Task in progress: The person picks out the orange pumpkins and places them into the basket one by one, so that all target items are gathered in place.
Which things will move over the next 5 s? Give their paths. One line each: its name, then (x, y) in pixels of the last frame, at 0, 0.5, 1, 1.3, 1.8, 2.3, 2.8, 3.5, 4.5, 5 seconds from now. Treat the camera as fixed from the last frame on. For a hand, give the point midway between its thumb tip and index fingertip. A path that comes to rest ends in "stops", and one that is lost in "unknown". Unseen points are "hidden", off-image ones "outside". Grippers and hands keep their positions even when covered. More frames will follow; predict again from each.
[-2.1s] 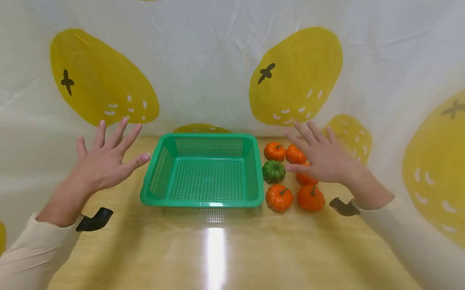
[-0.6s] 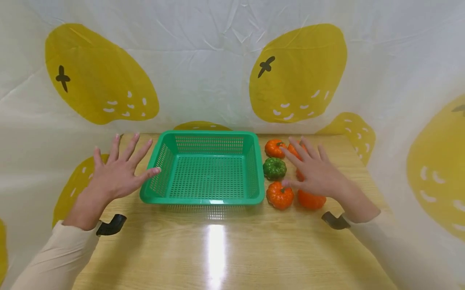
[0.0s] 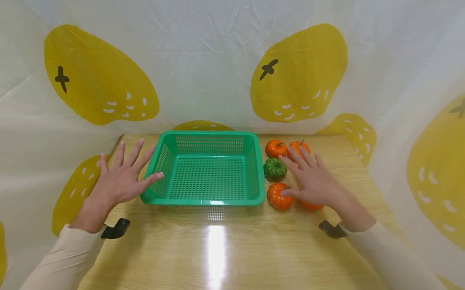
small orange pumpkin: (280, 197) (280, 197) (280, 197) (280, 197) (280, 197) (280, 197) (277, 195) (280, 191) (278, 176) (270, 170)
right hand: (286, 175) (285, 181) (281, 185) (280, 187) (281, 190) (279, 194) (280, 195) (283, 192) (281, 177) (273, 171)

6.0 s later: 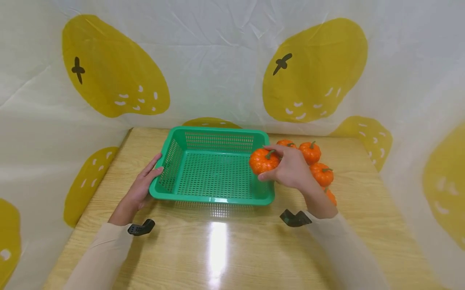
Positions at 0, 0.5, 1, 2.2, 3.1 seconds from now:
small orange pumpkin: (264, 162) (257, 159) (248, 157) (225, 152) (211, 149)
right hand: (265, 163) (258, 160) (249, 157) (225, 153) (211, 150)

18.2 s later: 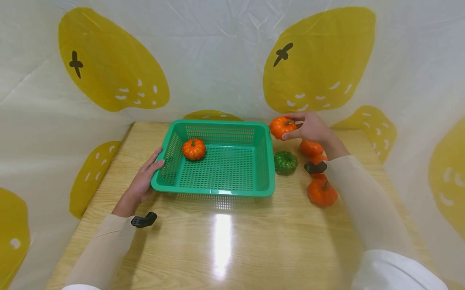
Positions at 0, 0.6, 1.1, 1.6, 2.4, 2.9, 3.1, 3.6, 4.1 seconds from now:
small orange pumpkin: (283, 128) (274, 131) (269, 132) (263, 132) (255, 133) (251, 134) (250, 134) (247, 134) (243, 134)
right hand: (287, 127) (278, 129) (273, 131) (266, 131) (259, 132) (254, 133) (253, 134) (250, 133) (247, 133)

